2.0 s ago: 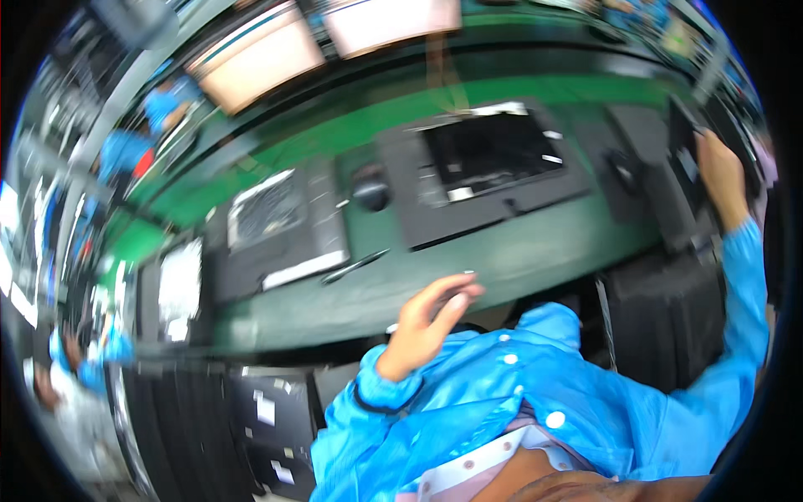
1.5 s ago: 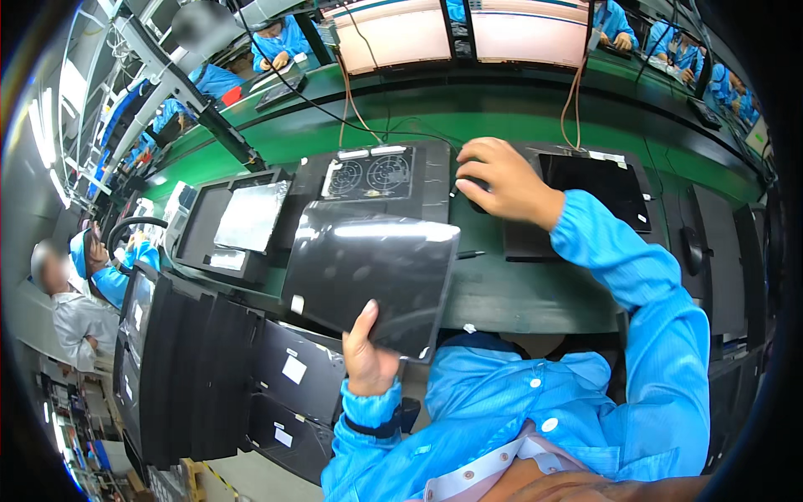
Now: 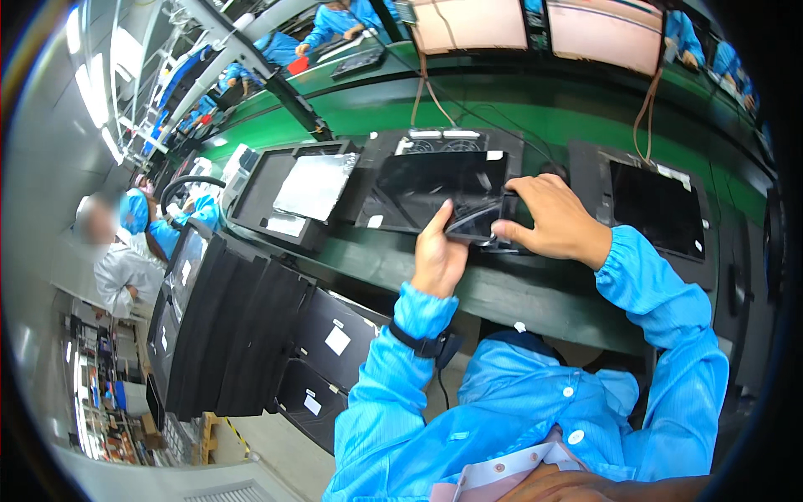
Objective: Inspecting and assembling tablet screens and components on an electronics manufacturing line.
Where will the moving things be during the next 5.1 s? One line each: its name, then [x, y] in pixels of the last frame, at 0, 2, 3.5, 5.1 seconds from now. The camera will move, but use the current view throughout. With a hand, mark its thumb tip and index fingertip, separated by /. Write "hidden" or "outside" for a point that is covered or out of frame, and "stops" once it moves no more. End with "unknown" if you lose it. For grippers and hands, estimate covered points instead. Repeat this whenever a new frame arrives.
black tablet in protective film: [433, 195] [442, 167] stops
gray-backed tablet with white label: [315, 186] [315, 186] [338, 334] [337, 339]
black foam tray: [762, 301] [477, 357] [322, 373] [322, 373]
black pen: [521, 252] [521, 252] [521, 252] [393, 278]
left hand: [446, 201]/[460, 195] [301, 392]/[343, 358] [363, 373]/[317, 359] [377, 378]/[333, 363]
right hand: [499, 230]/[512, 190] [678, 352]/[656, 334] [372, 345]/[388, 361] [368, 282]/[373, 275]

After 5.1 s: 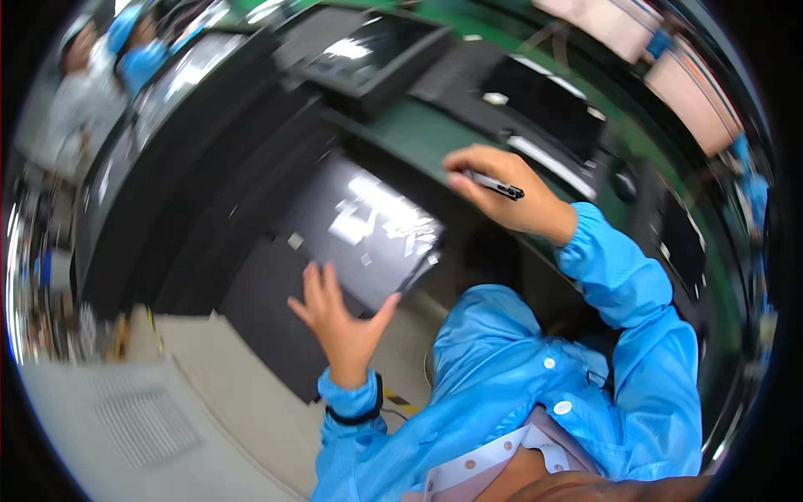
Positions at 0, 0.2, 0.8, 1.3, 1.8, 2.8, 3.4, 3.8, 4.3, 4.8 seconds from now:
black tablet in protective film: [683, 245] [683, 245] [683, 245] [683, 245] [683, 245] [683, 245] [683, 245] [683, 245] [683, 245] [637, 140]
black pen: [492, 184] [627, 201] [604, 224] stops
black foam tray with two tablets: hidden hidden hidden [629, 499] [647, 489] [660, 465] stops
black cable with white plug: hidden hidden [703, 286] [703, 286] [703, 286] [703, 286] [703, 286] [703, 286] [703, 291] [690, 304]
left hand: [394, 301]/[343, 267] [491, 329]/[501, 308] [627, 336]/[644, 324] [623, 451]/[647, 427] [628, 455]/[639, 427] [641, 399]/[649, 395] [637, 404]/[646, 399] [663, 370]/[672, 353] [685, 295]/[665, 304] [644, 168]/[647, 161]
right hand: [456, 175]/[456, 170] [612, 224]/[621, 240] [675, 408]/[687, 392] outside outside [679, 441]/[708, 428] [684, 434]/[715, 414] [707, 357]/[716, 346] [700, 294]/[702, 288] [701, 311]/[711, 286]

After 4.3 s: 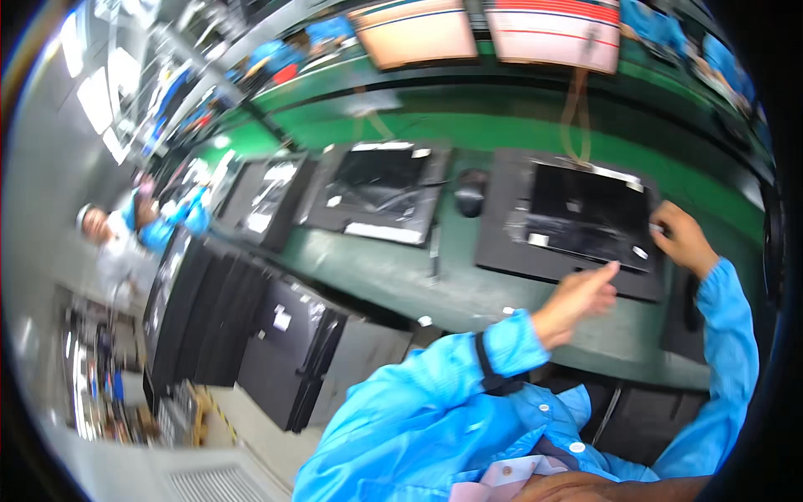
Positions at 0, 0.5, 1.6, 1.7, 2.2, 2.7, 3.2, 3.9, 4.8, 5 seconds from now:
black tablet in protective film: [590, 216] [365, 189] [278, 185] [238, 198] stops
black cable with white plug: [656, 227] [614, 266] [614, 266] [614, 266] [614, 266] [614, 266] [614, 266] [614, 266] [614, 266] [605, 264]
left hand: [604, 259]/[604, 276] [370, 214]/[389, 197] [251, 172]/[265, 169] [230, 160]/[243, 157] [489, 376]/[507, 366] [536, 318]/[539, 314] [513, 314]/[517, 311] [500, 304]/[498, 302] [575, 383]/[600, 314] [595, 395]/[608, 339]
right hand: [657, 231]/[656, 223] [638, 265]/[636, 225] [599, 317]/[605, 296] [632, 279]/[638, 266] [682, 299]/[701, 267] [676, 302]/[692, 277] unknown

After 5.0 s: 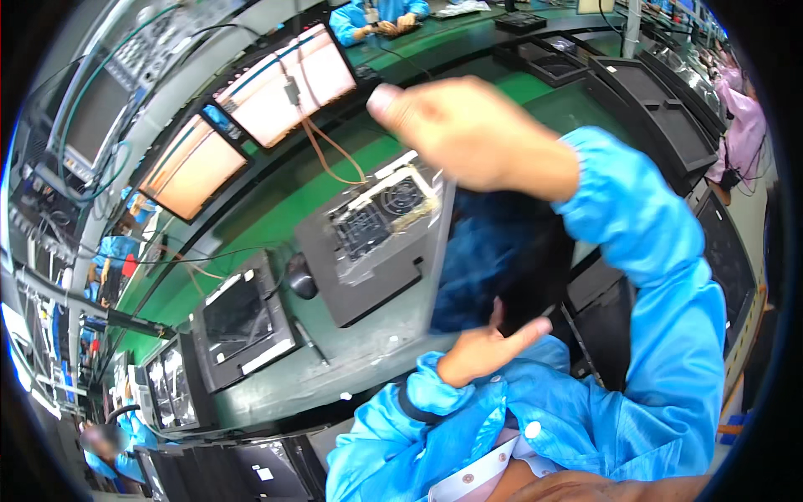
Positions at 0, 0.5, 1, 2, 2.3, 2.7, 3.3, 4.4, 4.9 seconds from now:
black tablet in protective film: [502, 257] [297, 321] [300, 329] [317, 322] [323, 320] [357, 282] [392, 216] [397, 208] [397, 208]
black two-slot foam tray: [661, 115] [661, 115] [661, 115] [661, 115] [661, 115] [661, 115] [661, 115] [661, 115] [665, 38]
black cable with white plug: [443, 236] [421, 249] [347, 315] [368, 306] [378, 308] [432, 229] hidden [456, 173] [456, 173]
left hand: [528, 330]/[500, 283] [305, 355]/[308, 337] [306, 363]/[306, 350] [318, 355]/[317, 338] [322, 353]/[320, 337] [366, 290]/[381, 275] [436, 243]/[443, 243] [384, 272]/[347, 244] [385, 270]/[347, 242]
right hand: [394, 99]/[434, 129] [429, 256]/[420, 242] [357, 319]/[354, 307] [378, 311]/[374, 301] [386, 309]/[384, 298] [433, 265]/[433, 230] [479, 216]/[455, 180] [596, 142]/[611, 130] [695, 100]/[703, 87]

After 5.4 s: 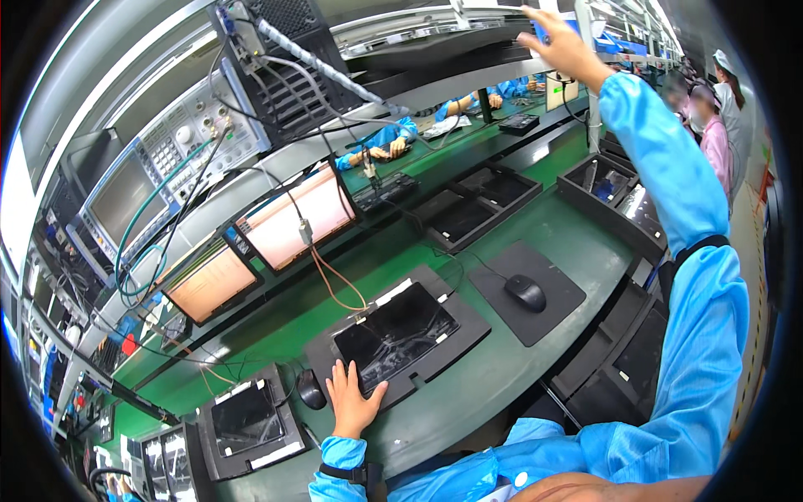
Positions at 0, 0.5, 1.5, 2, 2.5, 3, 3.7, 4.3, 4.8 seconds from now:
black two-slot foam tray: [439, 45] hidden hidden hidden [465, 50] [465, 50] hidden hidden hidden
black foam tray with two tablets: [478, 205] [478, 205] [472, 197] [556, 210] [605, 168] [624, 200] [583, 228] [584, 218] [584, 218]
black foam tray with two tablets: [619, 201] [619, 201] [619, 201] [619, 201] [619, 201] [613, 229] [578, 251] [570, 247] [570, 247]
left hand: [383, 387]/[349, 364] [386, 386]/[351, 361] [408, 433]/[398, 398] [489, 263]/[504, 278] [586, 214]/[576, 211] [616, 229]/[598, 238] [568, 263]/[557, 266] [535, 363]/[541, 367] [478, 423]/[481, 421]
right hand: [525, 38]/[525, 16] [442, 65]/[450, 62] [497, 199]/[496, 192] [630, 257]/[616, 245] [682, 216]/[670, 206] [680, 218]/[676, 233] [662, 246]/[655, 261] [635, 221]/[637, 223] [726, 379]/[728, 386]

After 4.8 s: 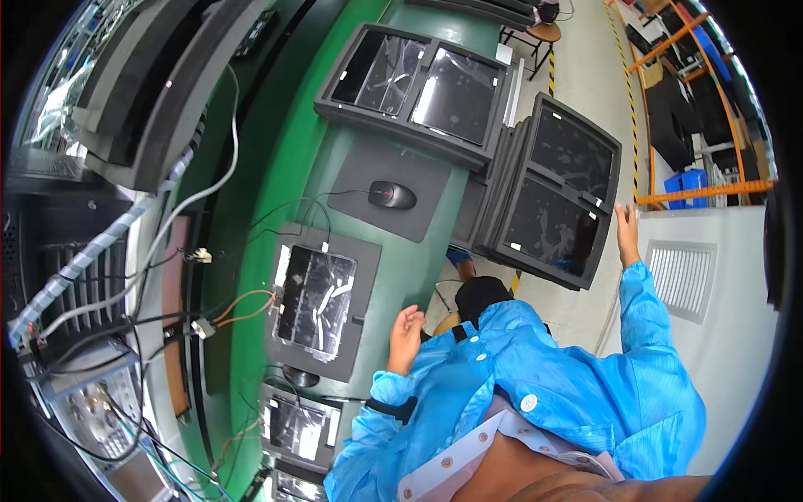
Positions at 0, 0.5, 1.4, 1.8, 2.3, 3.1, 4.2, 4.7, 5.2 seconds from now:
black tablet in protective film: [296, 427] [296, 427] [296, 427] [293, 424] [329, 490] [447, 465] hidden [444, 478] [444, 478]
black foam tray with two tablets: [558, 191] [553, 193] [536, 314] hidden hidden hidden hidden hidden hidden
left hand: [418, 314]/[417, 305] [499, 232]/[488, 228] [337, 425]/[321, 432] [319, 407]/[297, 415] [351, 486]/[347, 487] [454, 480]/[453, 475] [402, 422]/[392, 415] [392, 382]/[383, 379] [393, 385]/[368, 372]
right hand: [615, 205]/[618, 203] [612, 215]/[589, 213] [307, 375]/[298, 372] [290, 385]/[281, 383] [266, 402]/[253, 392] [293, 376]/[279, 364] [350, 88]/[353, 75] [390, 9]/[389, 11] [352, 66]/[328, 61]

